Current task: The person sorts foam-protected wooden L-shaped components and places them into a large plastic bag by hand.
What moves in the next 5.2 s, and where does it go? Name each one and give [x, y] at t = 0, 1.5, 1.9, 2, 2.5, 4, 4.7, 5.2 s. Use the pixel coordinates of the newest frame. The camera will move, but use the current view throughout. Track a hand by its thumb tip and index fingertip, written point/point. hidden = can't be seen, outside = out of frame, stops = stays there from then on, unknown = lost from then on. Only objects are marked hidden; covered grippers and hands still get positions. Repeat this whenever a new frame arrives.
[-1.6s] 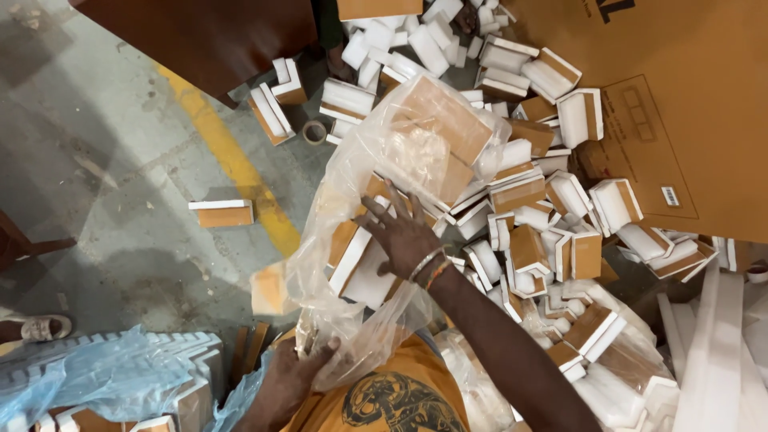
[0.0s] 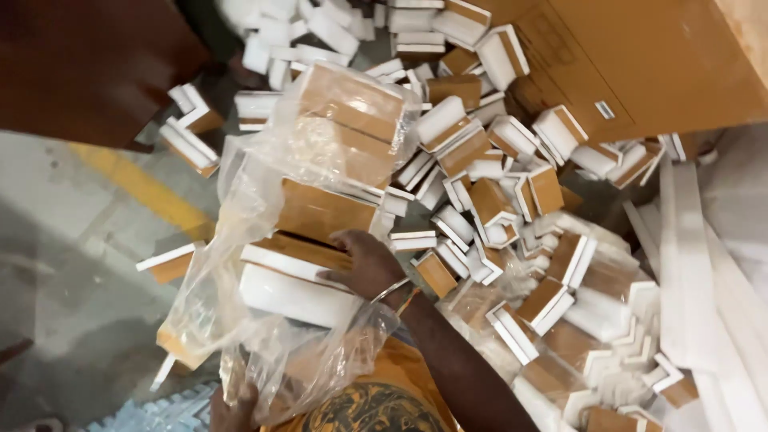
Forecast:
large clear plastic bag: [300, 240] hidden hidden hidden hidden [325, 222] [306, 222] [300, 218]
foam-lined brown L-shaped piece: hidden [500, 233] [494, 240] [488, 225] [472, 192] [325, 233] [278, 226] [294, 230]
right hand: [321, 276]/[334, 239] [488, 248]/[492, 239] [502, 245]/[504, 251] [506, 242]/[506, 245] [499, 237]/[497, 210] [322, 264]/[314, 222] [272, 305]/[271, 245] [277, 306]/[268, 250]

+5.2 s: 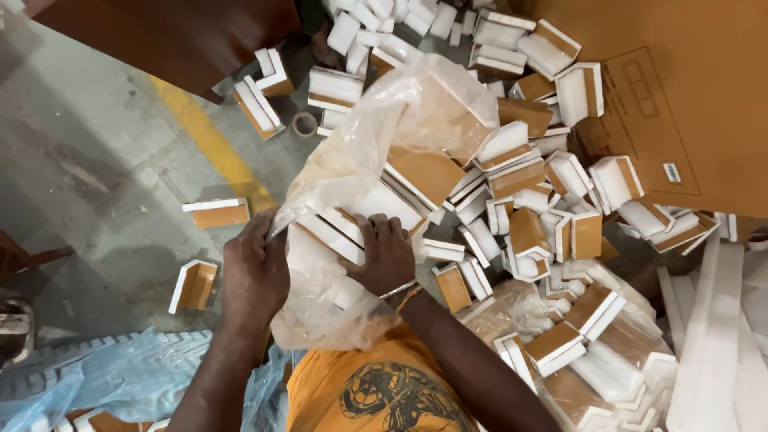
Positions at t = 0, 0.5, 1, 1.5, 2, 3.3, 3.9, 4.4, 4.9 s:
large clear plastic bag: [366, 204] [353, 201] [356, 187] [353, 210] [333, 195] [303, 193] stops
foam-lined brown L-shaped piece: [378, 210] [381, 197] [375, 196] [380, 204] [379, 207] [354, 231] stops
foam-lined brown L-shaped piece: [412, 234] [412, 234] [412, 234] [412, 234] [412, 234] [412, 234] [412, 234] [380, 273] [385, 273]
left hand: [281, 225]/[284, 213] [233, 258]/[214, 233] [300, 246]/[300, 233] [272, 332]/[269, 315] [414, 255]/[405, 224] [419, 230]/[406, 194] [376, 260]/[366, 223] unknown
right hand: [345, 269]/[356, 219] [348, 254]/[369, 211] [335, 269]/[351, 211] [349, 257]/[347, 198] [406, 176]/[429, 143] [441, 314]/[440, 315] [423, 284]/[421, 284] [413, 265]/[420, 255] [407, 261]/[429, 257]

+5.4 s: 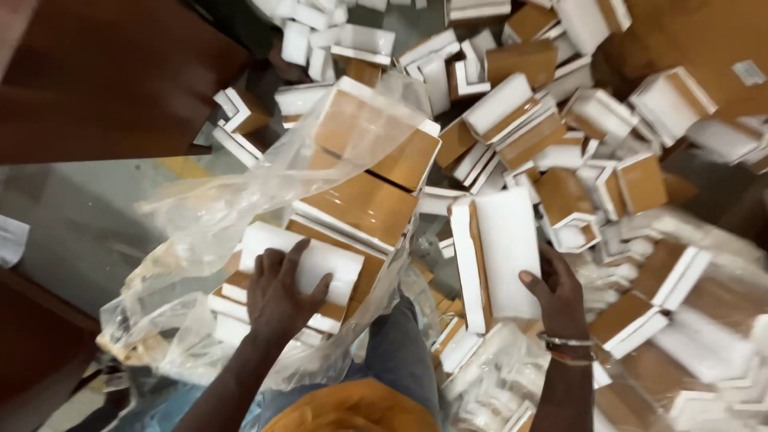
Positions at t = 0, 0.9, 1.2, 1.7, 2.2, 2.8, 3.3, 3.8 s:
foam-lined brown L-shaped piece: [494, 258] [300, 221] [297, 206] [309, 209] [293, 255] [282, 252] [299, 233] [314, 210]
left hand: [328, 280]/[304, 238] [305, 324]/[273, 279] [311, 329]/[280, 284] [312, 328]/[279, 285] [312, 331]/[283, 287] [318, 355]/[304, 302] [305, 311]/[294, 288] [336, 244]/[324, 226]
right hand: [522, 274]/[535, 244] [357, 289]/[365, 279] [334, 233]/[327, 169] [325, 296]/[315, 282] [312, 262]/[323, 200] [299, 271]/[309, 227] [312, 259]/[318, 216] [352, 242]/[366, 203]

